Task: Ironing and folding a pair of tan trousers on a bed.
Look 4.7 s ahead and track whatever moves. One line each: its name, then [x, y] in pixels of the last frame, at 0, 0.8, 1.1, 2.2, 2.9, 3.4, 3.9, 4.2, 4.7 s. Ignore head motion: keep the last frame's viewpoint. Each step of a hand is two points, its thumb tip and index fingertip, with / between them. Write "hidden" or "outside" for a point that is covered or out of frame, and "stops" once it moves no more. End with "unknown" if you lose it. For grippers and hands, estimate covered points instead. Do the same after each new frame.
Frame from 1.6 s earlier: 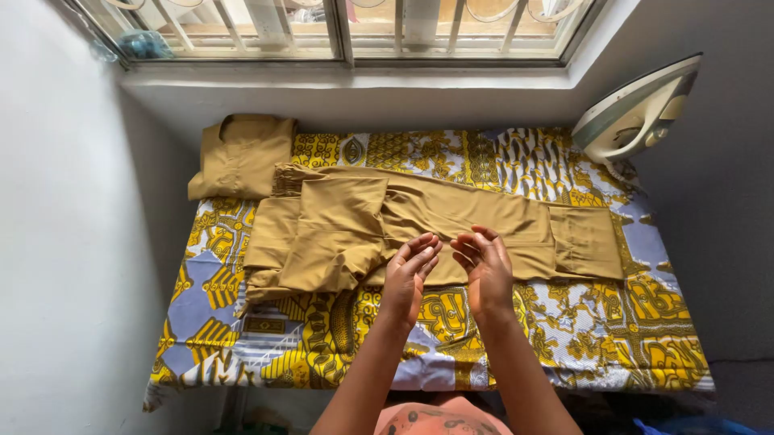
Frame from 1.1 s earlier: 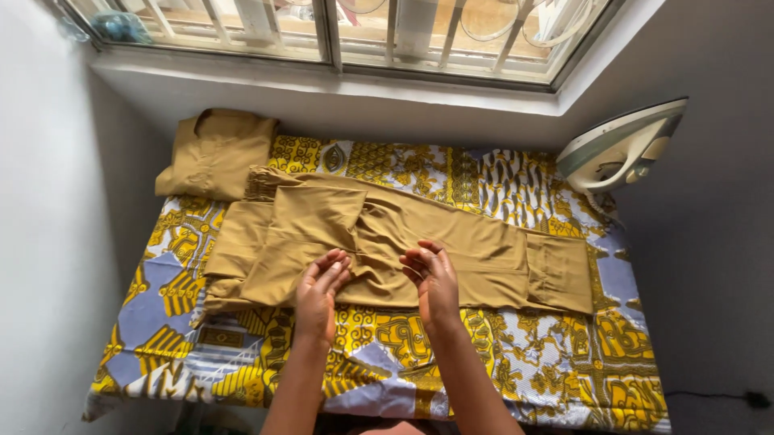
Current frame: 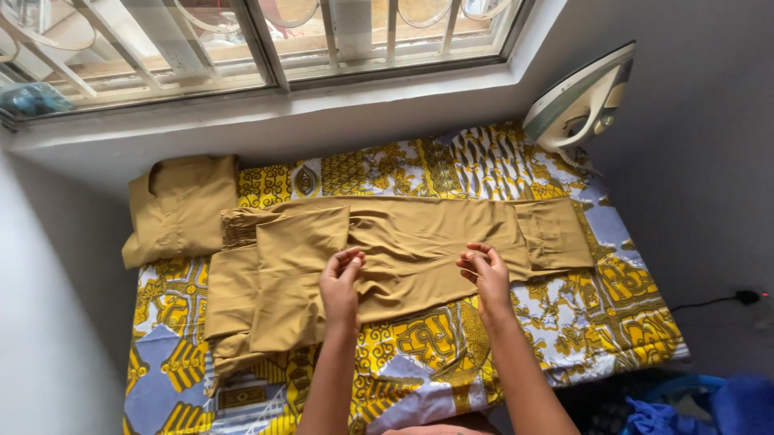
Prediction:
tan trousers: [393, 257] [393, 257] [411, 245] [425, 243] stops
left hand: [356, 258]/[357, 249] [512, 228]/[512, 234] [536, 216]/[544, 230] [550, 205]/[560, 212] [419, 245]/[434, 242] [364, 249]/[368, 242] [281, 268]/[259, 267] [290, 269]/[280, 268] [358, 253]/[354, 247]
right hand: [471, 254]/[470, 247] [550, 233]/[549, 224] [563, 227]/[563, 217] [576, 218]/[579, 204] [429, 253]/[427, 245] [375, 258]/[372, 247] [353, 262]/[347, 251] [354, 265]/[351, 254] [368, 250]/[365, 245]

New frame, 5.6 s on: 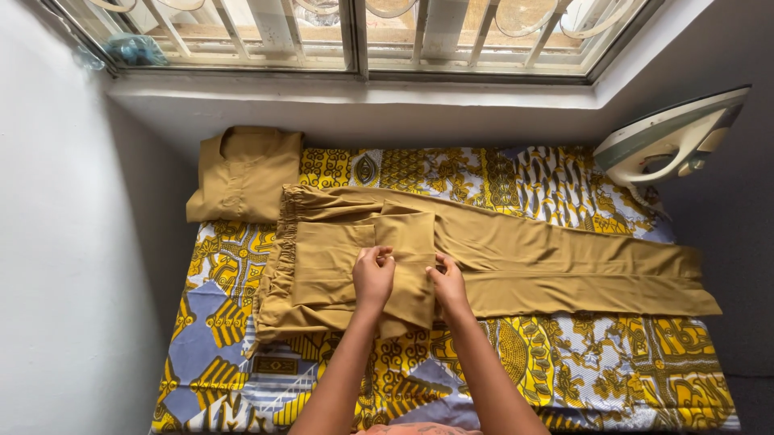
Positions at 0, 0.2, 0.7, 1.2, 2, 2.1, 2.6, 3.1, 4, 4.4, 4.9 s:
left hand: [390, 258]/[389, 250] [383, 268]/[377, 252] [357, 271]/[345, 249] [331, 256]/[325, 244] [314, 239]/[315, 232] [318, 239]/[322, 233] [430, 241]/[452, 249] [513, 256]/[523, 260] [623, 268]/[607, 266] [579, 253]/[568, 249] [507, 246]/[501, 238]
right hand: [428, 267]/[432, 254] [427, 268]/[431, 254] [421, 273]/[431, 253] [444, 267]/[450, 247] [478, 267]/[486, 249] [477, 265]/[489, 248] [446, 249]/[443, 244] [524, 260]/[521, 252] [713, 272]/[717, 269] [709, 275]/[715, 272] [682, 274]/[706, 263]

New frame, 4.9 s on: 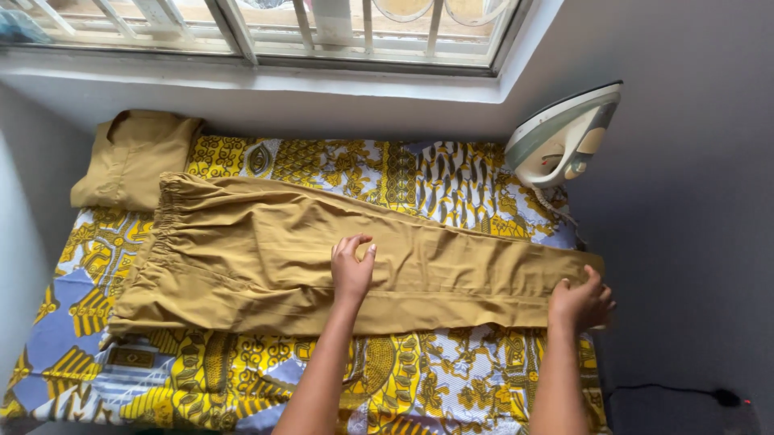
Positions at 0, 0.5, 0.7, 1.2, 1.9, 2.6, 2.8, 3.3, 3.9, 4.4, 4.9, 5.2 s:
tan trousers: [357, 268] [364, 262] [356, 266] [357, 267] [341, 262] [348, 270] [333, 266] [293, 261] [307, 260] stops
left hand: [373, 248]/[368, 239] [295, 210]/[298, 197] [277, 195]/[286, 181] [276, 189]/[280, 182] [216, 235]/[206, 219] [179, 241]/[171, 240] [153, 237]/[149, 237] [96, 248]/[77, 242] [250, 266]/[248, 252] [313, 271]/[296, 243] [375, 265]/[358, 232] [433, 281]/[422, 243]
right hand: [565, 282]/[588, 272] [384, 221]/[377, 212] [359, 213]/[354, 201] [359, 205]/[362, 198] [273, 240]/[291, 222] [167, 242]/[184, 235] [169, 241]/[182, 233] [135, 247]/[149, 237] [254, 251]/[253, 235] [341, 263]/[358, 239] [433, 259]/[449, 242] [482, 262]/[499, 245]

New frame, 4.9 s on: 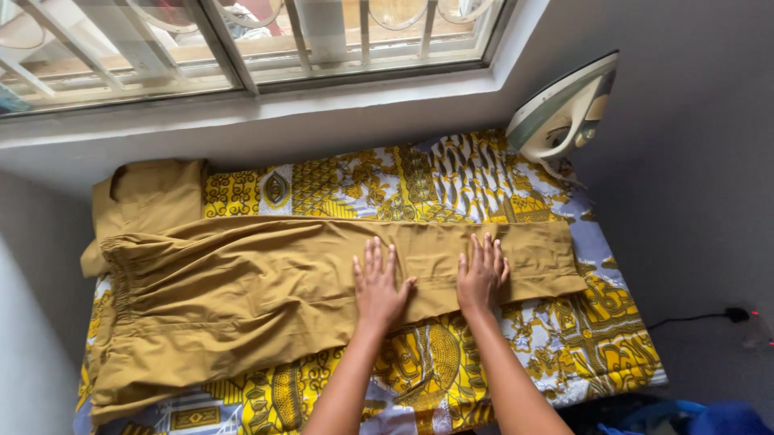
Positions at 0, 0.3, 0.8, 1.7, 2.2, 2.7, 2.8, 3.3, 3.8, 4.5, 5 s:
white and green steam iron: [564, 110] [564, 110] [564, 110] [564, 110] [564, 110] [564, 110] [564, 110] [560, 118] [609, 123] [537, 256] [532, 267]
left hand: [412, 272]/[387, 243] [470, 277]/[452, 242] [512, 286]/[496, 248] [490, 294]/[502, 269] [517, 295]/[506, 254] [479, 266]/[460, 232] [481, 266]/[462, 231] [543, 218]/[521, 192] [507, 236]/[491, 222] [459, 260]/[441, 232] [458, 259]/[440, 231]
right hand: [464, 255]/[475, 236] [510, 249]/[522, 230] [569, 243]/[580, 231] [562, 242]/[568, 250] [550, 225]/[568, 223] [534, 232]/[550, 212] [537, 229]/[552, 210] [555, 141]/[573, 127] [626, 146]/[634, 132] [524, 229]/[535, 241] [518, 237]/[529, 249]

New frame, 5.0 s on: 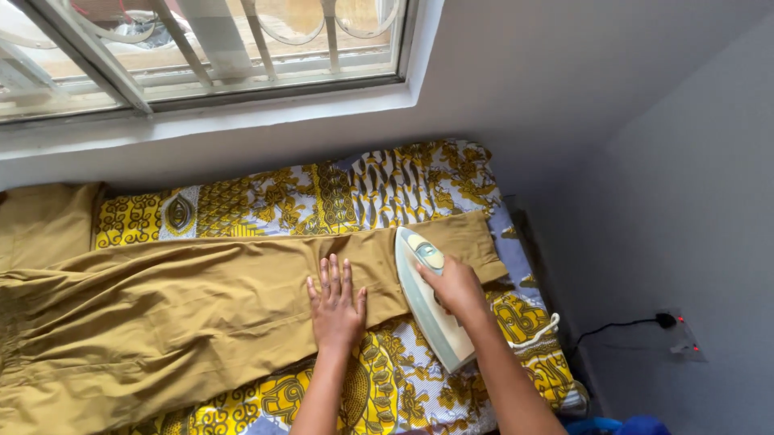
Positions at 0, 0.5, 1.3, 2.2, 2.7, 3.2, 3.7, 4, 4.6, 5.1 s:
white and green steam iron: [435, 295] [489, 264] [495, 290] [375, 293] [346, 281] [442, 274] [418, 304] [463, 287] [360, 313] [296, 297]
left hand: [363, 287]/[344, 258] [363, 290]/[343, 259] [358, 283]/[340, 256] [321, 272]/[316, 244] [296, 274]/[289, 252] [325, 289]/[304, 262] [322, 290]/[301, 263] [325, 289]/[302, 263] [290, 296]/[273, 271] [248, 310]/[229, 279]
right hand: [417, 265]/[433, 276] [479, 230]/[494, 242] [479, 258]/[494, 269] [356, 273]/[373, 275] [325, 257]/[348, 263] [431, 242]/[446, 262] [403, 276]/[417, 286] [450, 259]/[466, 274] [339, 290]/[366, 295] [278, 267]/[301, 276]

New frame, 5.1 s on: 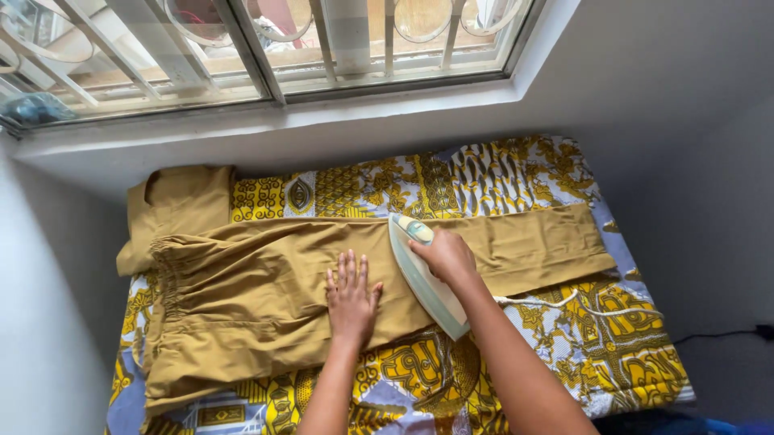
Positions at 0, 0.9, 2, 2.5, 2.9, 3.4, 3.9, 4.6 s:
white and green steam iron: [428, 271] [417, 266] [514, 260] [507, 285] [542, 260] [578, 292] [472, 295] [417, 327]
left hand: [379, 282]/[361, 253] [370, 279]/[351, 255] [362, 278]/[344, 256] [403, 274]/[382, 248] [432, 284]/[413, 250] [431, 284]/[412, 251] [354, 281]/[355, 265] [313, 257]/[325, 269]
right hand: [411, 242]/[428, 253] [400, 240]/[421, 224] [506, 227]/[533, 217] [496, 257]/[521, 245] [536, 229]/[565, 220] [573, 260]/[603, 256] [456, 284]/[467, 257] [401, 343]/[392, 307]

